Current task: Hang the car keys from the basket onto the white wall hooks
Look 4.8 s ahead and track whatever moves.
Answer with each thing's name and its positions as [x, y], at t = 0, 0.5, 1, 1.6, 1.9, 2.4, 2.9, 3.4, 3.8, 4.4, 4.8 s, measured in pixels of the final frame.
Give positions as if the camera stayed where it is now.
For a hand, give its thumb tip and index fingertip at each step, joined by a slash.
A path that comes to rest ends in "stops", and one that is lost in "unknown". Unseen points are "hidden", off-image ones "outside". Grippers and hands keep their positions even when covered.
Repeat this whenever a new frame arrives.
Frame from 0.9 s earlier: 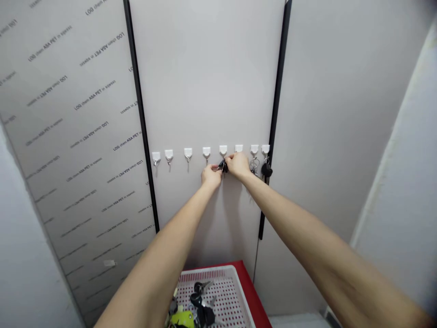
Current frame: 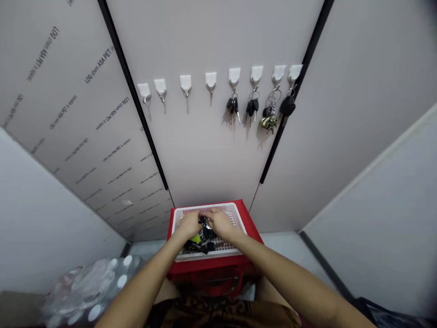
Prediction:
bunch of black and bronze keys: [205, 221] [212, 215] [223, 200] [223, 150] [212, 103] [211, 114] stops
small black-headed key: hidden hidden hidden hidden hidden hidden hidden [212, 235] [217, 219] [206, 178] [189, 110]
left hand: [201, 227]/[203, 219] [211, 208]/[212, 212] unknown
right hand: [210, 221]/[203, 218] [217, 209]/[212, 208] [232, 196]/[224, 195] [228, 134]/[223, 140] [221, 84]/[217, 83] [220, 115]/[217, 104] [220, 247]/[217, 240] [216, 242]/[211, 233] [217, 222]/[217, 224] [208, 174]/[208, 176] [187, 99]/[187, 104]

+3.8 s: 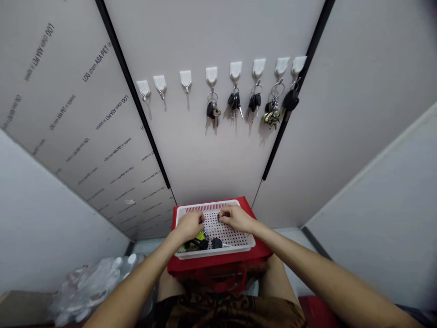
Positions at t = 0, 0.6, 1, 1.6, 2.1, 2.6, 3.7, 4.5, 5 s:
small black-headed key: [221, 217] [209, 176] [191, 107] stops
black keys with metal clip: [217, 243] [217, 243] [217, 243] [217, 243] [217, 243] [212, 236] [205, 195] [191, 173] [166, 120]
left hand: [202, 226]/[206, 222] [205, 178]/[208, 175] [186, 111]/[193, 114] [185, 114]/[190, 114] [207, 218]/[209, 214] [208, 241]/[210, 242] [204, 193]/[202, 188] [184, 170]/[181, 158] [163, 104]/[168, 112]
right hand: [221, 220]/[221, 222] [210, 172]/[211, 174] [188, 96]/[188, 101] [191, 95]/[187, 96] [214, 216]/[212, 216] [217, 242]/[215, 239] [203, 181]/[204, 185] [194, 160]/[191, 165] [159, 91]/[156, 91]

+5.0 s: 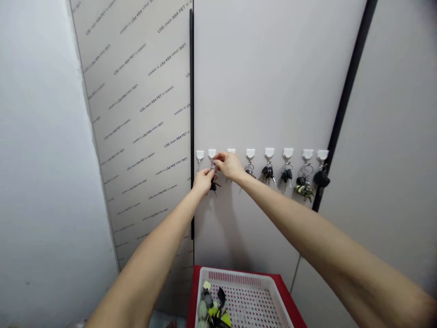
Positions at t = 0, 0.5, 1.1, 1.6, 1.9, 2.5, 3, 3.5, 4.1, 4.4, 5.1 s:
strap keychain with neon green fob: [214, 315] [214, 315] [220, 320] [223, 310] [220, 289] [196, 209] [198, 216] [203, 210] stops
left hand: [216, 170]/[217, 175] [212, 183]/[211, 182] [214, 308]/[217, 309] [225, 288]/[223, 297] [225, 242]/[224, 248] [201, 173]/[202, 179] [202, 182]/[200, 189] [186, 203]/[189, 200] [218, 268]/[220, 262] [250, 211]/[234, 184] [233, 194]/[220, 172]
right hand: [215, 161]/[212, 161] [220, 168]/[216, 165] [230, 308]/[216, 297] [225, 273]/[217, 267] [218, 226]/[214, 212] [200, 164]/[203, 158] [196, 171]/[199, 164] [223, 219]/[221, 215] [257, 297]/[248, 289] [258, 213]/[264, 184] [258, 208]/[254, 186]

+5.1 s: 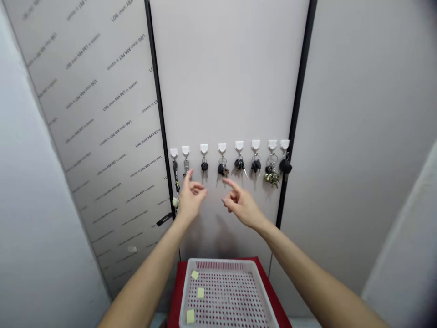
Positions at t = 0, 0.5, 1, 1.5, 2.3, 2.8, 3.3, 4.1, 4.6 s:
key ring with brass charms: [272, 174] [272, 174] [272, 174] [272, 174] [272, 174] [272, 174] [272, 174] [272, 171] [287, 149]
pair of black-headed keys: [256, 165] [256, 165] [256, 165] [256, 165] [256, 165] [256, 165] [256, 165] [256, 165] [257, 153]
bunch of black keys with long blades: [239, 164] [239, 164] [239, 164] [239, 164] [239, 164] [238, 162] [237, 143] hidden hidden
small black-headed key: [204, 166] [202, 166] [193, 165] [177, 152] hidden hidden hidden hidden hidden
black keys with metal clip: [186, 169] [186, 169] [186, 169] [185, 165] [217, 284] [223, 274] [223, 274] [223, 274] hidden
strap keychain with neon green fob: [175, 201] [179, 208] [164, 193] [161, 191] [195, 294] stops
left hand: [203, 188]/[190, 169] [179, 175]/[182, 179] [170, 147]/[171, 153] [160, 134]/[166, 143] [204, 258]/[204, 268] [223, 188]/[217, 179] unknown
right hand: [224, 199]/[222, 179] [204, 162]/[203, 165] [190, 163]/[189, 168] [176, 148]/[174, 154] [223, 272]/[218, 277] [241, 166]/[243, 156] [243, 146]/[239, 143] [275, 178]/[278, 170] [294, 135]/[290, 138]

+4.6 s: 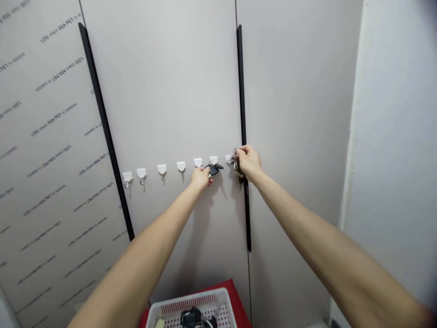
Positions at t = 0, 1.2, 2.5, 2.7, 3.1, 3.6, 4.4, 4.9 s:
key ring with brass charms: [238, 165] [244, 196] outside outside outside outside outside [222, 238]
pair of black-headed keys: [214, 169] [209, 221] hidden hidden hidden hidden hidden hidden
left hand: [209, 169]/[211, 173] [203, 218]/[201, 227] [167, 236]/[171, 268] [163, 224]/[168, 257] [166, 226]/[170, 259] outside outside/[212, 325] [220, 231]/[223, 222]
right hand: [240, 152]/[238, 155] [240, 176]/[244, 180] [198, 228]/[198, 256] [196, 214]/[194, 244] [196, 218]/[195, 250] [209, 325]/[210, 326] [207, 315]/[210, 325] [224, 218]/[226, 219]

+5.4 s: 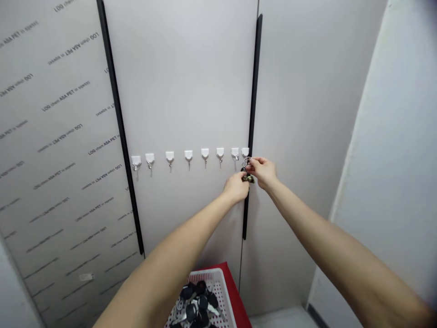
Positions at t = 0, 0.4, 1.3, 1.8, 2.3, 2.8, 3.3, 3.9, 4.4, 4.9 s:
pair of black-headed keys: hidden hidden hidden [200, 291] [209, 257] [236, 192] [239, 165] [236, 172] stops
left hand: [247, 183]/[249, 175] [239, 198]/[239, 189] [185, 313]/[190, 307] [195, 277]/[195, 281] [209, 245]/[209, 246] [235, 183]/[235, 181] [237, 177]/[236, 170] [198, 273]/[202, 267] [185, 308]/[192, 299] [187, 316]/[193, 304]
right hand: [250, 159]/[250, 160] [249, 164]/[251, 163] [203, 312]/[197, 303] [202, 287]/[192, 279] [212, 250]/[209, 248] [238, 182]/[235, 185] [242, 157]/[241, 160] [219, 242]/[214, 240] [204, 299]/[197, 297] [205, 299]/[197, 294]

